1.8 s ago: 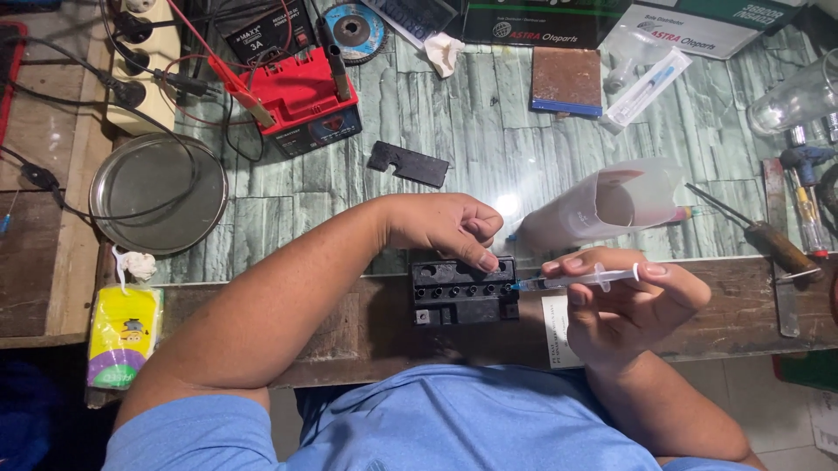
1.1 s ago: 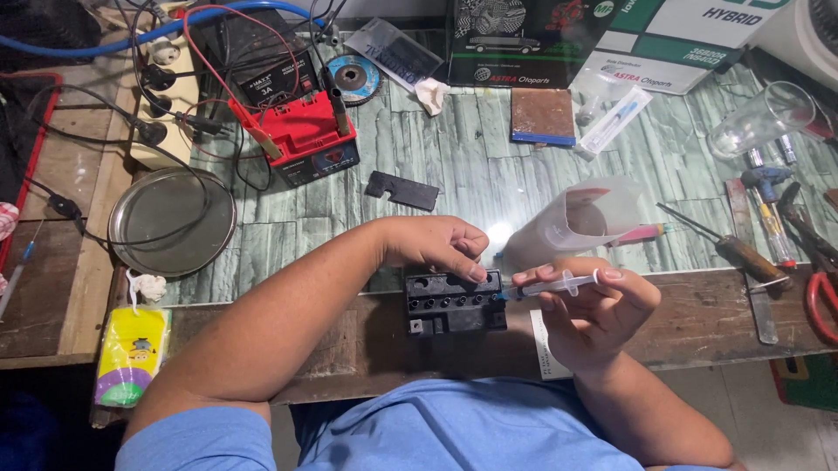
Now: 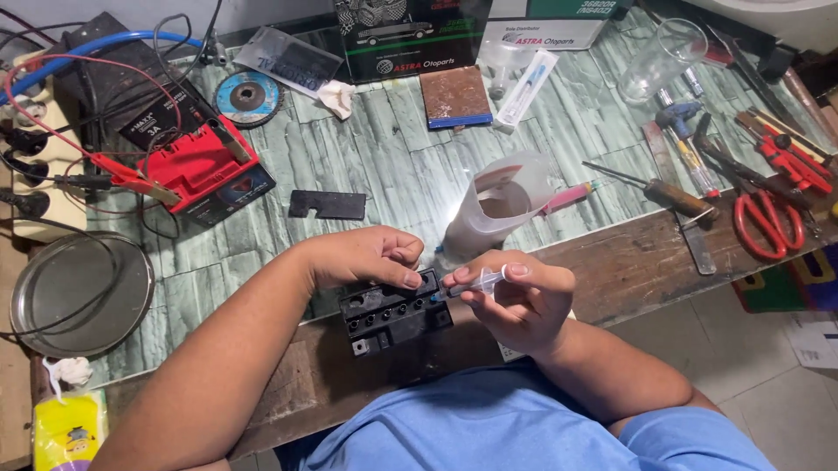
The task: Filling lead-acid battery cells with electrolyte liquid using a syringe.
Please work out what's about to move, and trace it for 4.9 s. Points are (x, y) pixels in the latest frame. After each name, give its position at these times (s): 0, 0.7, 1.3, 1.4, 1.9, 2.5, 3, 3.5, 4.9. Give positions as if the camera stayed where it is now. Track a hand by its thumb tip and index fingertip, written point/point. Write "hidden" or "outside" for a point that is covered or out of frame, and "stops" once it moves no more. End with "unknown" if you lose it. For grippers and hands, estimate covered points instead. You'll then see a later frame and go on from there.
clear plastic syringe with blue needle hub: (474, 285) (472, 284) (464, 286) (465, 286) (465, 286) (477, 276) (640, 221) (524, 168) (504, 157)
left hand: (425, 285)/(393, 253) (424, 285)/(393, 254) (427, 284)/(395, 255) (426, 285)/(394, 255) (428, 282)/(395, 257) (438, 250)/(406, 261) (419, 196)/(395, 218) (485, 146)/(441, 152) (508, 154)/(503, 149)
right hand: (459, 295)/(498, 272) (461, 293)/(499, 270) (463, 290)/(499, 274) (463, 291)/(499, 275) (458, 288)/(492, 276) (479, 283)/(518, 255) (651, 225)/(717, 199) (531, 182)/(543, 150) (506, 183)/(523, 136)

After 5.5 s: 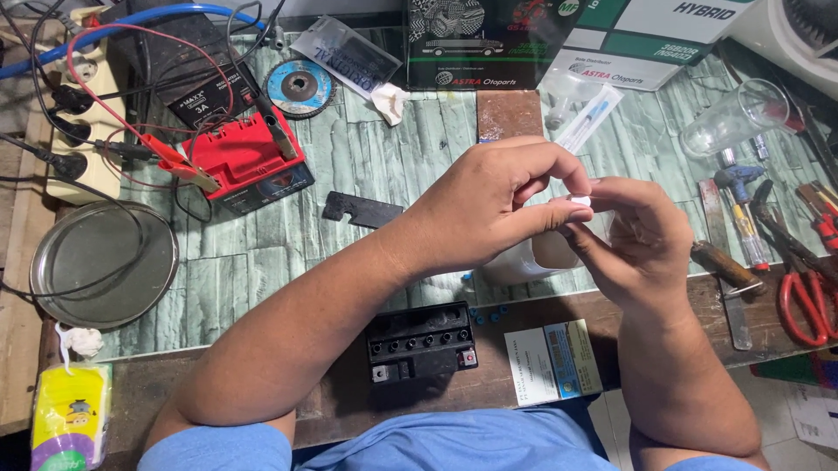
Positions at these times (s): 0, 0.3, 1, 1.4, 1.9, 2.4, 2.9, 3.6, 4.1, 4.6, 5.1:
clear plastic syringe with blue needle hub: (574, 207) (575, 206) (576, 207) (575, 208) (575, 212) (575, 213) (583, 208) (669, 227) (689, 230) (569, 305) (551, 308)
left hand: (585, 210)/(583, 202) (588, 212)/(582, 200) (586, 214)/(583, 201) (588, 213)/(584, 202) (586, 219)/(587, 209) (586, 219)/(589, 205) (582, 230)/(601, 199) (477, 277)/(431, 277) (473, 302)/(438, 296) (466, 309)/(431, 289) (465, 308)/(430, 290)
right hand: (567, 227)/(592, 190) (567, 228)/(594, 189) (568, 227)/(593, 193) (566, 228)/(591, 195) (564, 229)/(593, 196) (562, 228)/(588, 195) (570, 234)/(597, 195) (664, 230)/(702, 224) (709, 239)/(711, 219) (584, 308)/(640, 291) (560, 319)/(618, 300)

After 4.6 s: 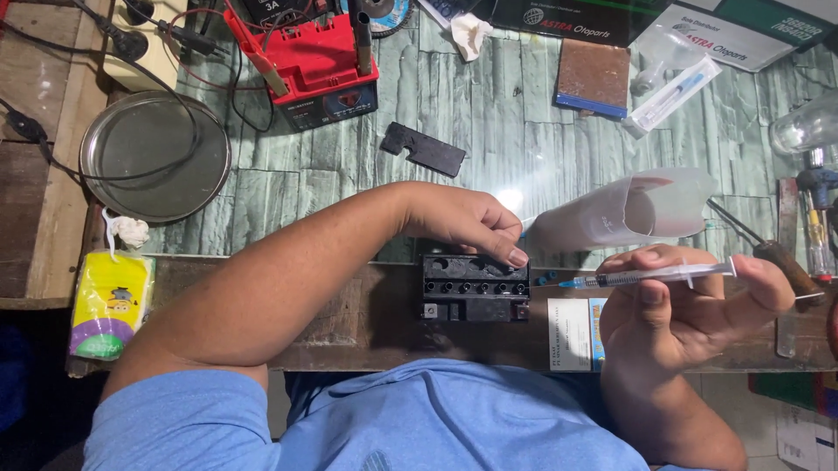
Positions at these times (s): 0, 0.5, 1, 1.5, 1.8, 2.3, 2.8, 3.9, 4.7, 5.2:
clear plastic syringe with blue needle hub: (642, 276) (621, 277) (607, 279) (597, 285) (593, 288) (592, 287) (594, 285) (597, 285) (835, 199) (670, 179)
left hand: (522, 265)/(487, 240) (521, 265)/(485, 241) (521, 264)/(487, 242) (522, 263)/(488, 244) (522, 263)/(488, 243) (522, 264)/(489, 245) (522, 263)/(487, 245) (523, 264)/(489, 246) (710, 226)/(625, 194) (707, 217)/(731, 167)
right hand: (659, 282)/(731, 272) (629, 289)/(702, 278) (610, 287)/(686, 281) (599, 293)/(676, 287) (593, 295)/(671, 296) (593, 293)/(667, 295) (596, 289)/(666, 293) (602, 289)/(668, 295) (820, 212)/outside (634, 213)/(675, 167)

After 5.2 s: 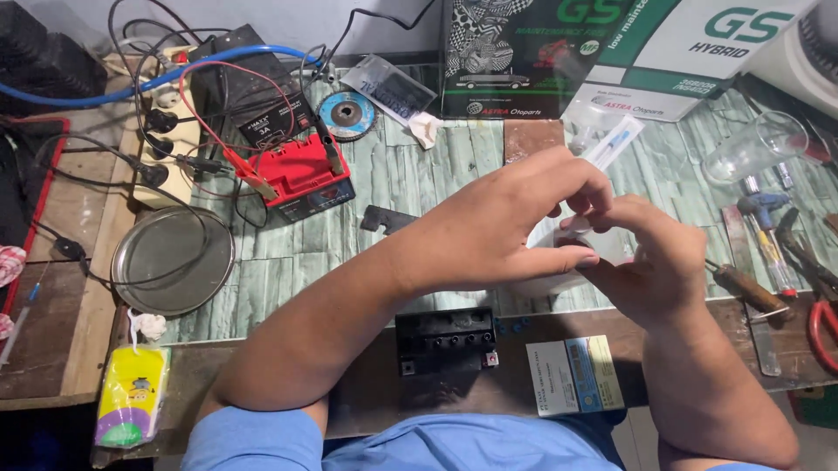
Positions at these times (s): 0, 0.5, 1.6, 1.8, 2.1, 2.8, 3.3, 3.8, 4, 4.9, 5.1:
clear plastic syringe with blue needle hub: (575, 228) (574, 228) (583, 223) (584, 223) (584, 223) (583, 221) (583, 220) (584, 220) (584, 220) (611, 212) (628, 223)
left hand: (592, 257)/(598, 217) (583, 238)/(592, 223) (597, 229)/(595, 199) (598, 225)/(587, 200) (599, 226)/(587, 200) (600, 219)/(584, 196) (602, 218)/(579, 198) (602, 220)/(579, 200) (601, 220)/(579, 199) (588, 226)/(566, 203) (538, 286)/(522, 264)
right hand: (566, 257)/(588, 216) (563, 239)/(584, 223) (573, 237)/(593, 222) (575, 237)/(592, 219) (575, 236)/(591, 218) (572, 235)/(587, 219) (572, 236)/(586, 220) (572, 237)/(586, 220) (571, 237)/(585, 221) (596, 227)/(622, 205) (629, 233)/(664, 211)

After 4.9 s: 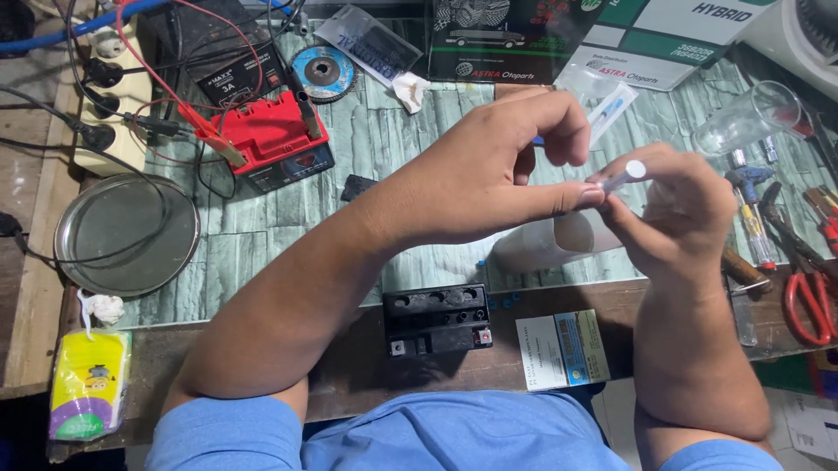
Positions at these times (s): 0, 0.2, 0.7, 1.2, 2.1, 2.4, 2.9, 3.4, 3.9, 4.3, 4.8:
clear plastic syringe with blue needle hub: (614, 182) (631, 194) (669, 224) (734, 236) (551, 295) (544, 299) (542, 304) stops
left hand: (602, 195)/(578, 170) (540, 261)/(522, 238) (476, 283)/(452, 276) (467, 276)/(432, 262) (470, 289)/(434, 253) (470, 288)/(435, 253) (472, 287)/(437, 255) stops
right hand: (597, 199)/(628, 174) (632, 204)/(672, 181) (674, 222)/(772, 189) (789, 248)/(751, 228) (564, 298)/(610, 283) (557, 306)/(603, 291) (558, 309)/(604, 296) (558, 310)/(601, 295) (559, 311)/(598, 297) (557, 308)/(595, 298) (558, 308)/(593, 302)

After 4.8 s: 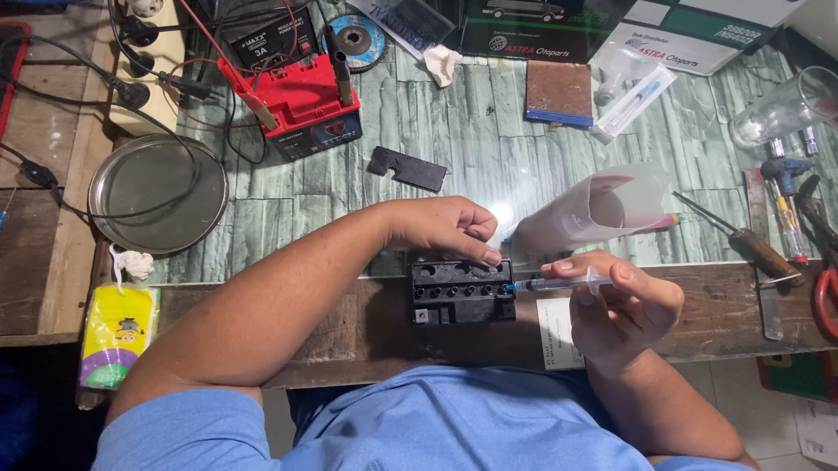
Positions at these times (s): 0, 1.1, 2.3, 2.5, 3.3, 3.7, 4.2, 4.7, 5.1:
clear plastic syringe with blue needle hub: (564, 283) (561, 279) (668, 177) (649, 171) (638, 173) (633, 173) (631, 173) (632, 172) (630, 184)
left hand: (500, 263)/(469, 231) (501, 262)/(470, 234) (640, 189)/(580, 167) (680, 174)/(655, 141) (656, 181)/(653, 154) (656, 178)/(654, 151) (655, 169)/(647, 146) (660, 175)/(653, 144) (659, 162)/(674, 140)
right hand: (585, 286)/(624, 278) (584, 281)/(617, 273) (665, 185)/(722, 155) (636, 187)/(670, 162) (614, 195)/(669, 166) (611, 198)/(662, 165) (612, 196)/(648, 172) (609, 192)/(645, 181) (630, 186)/(648, 163)

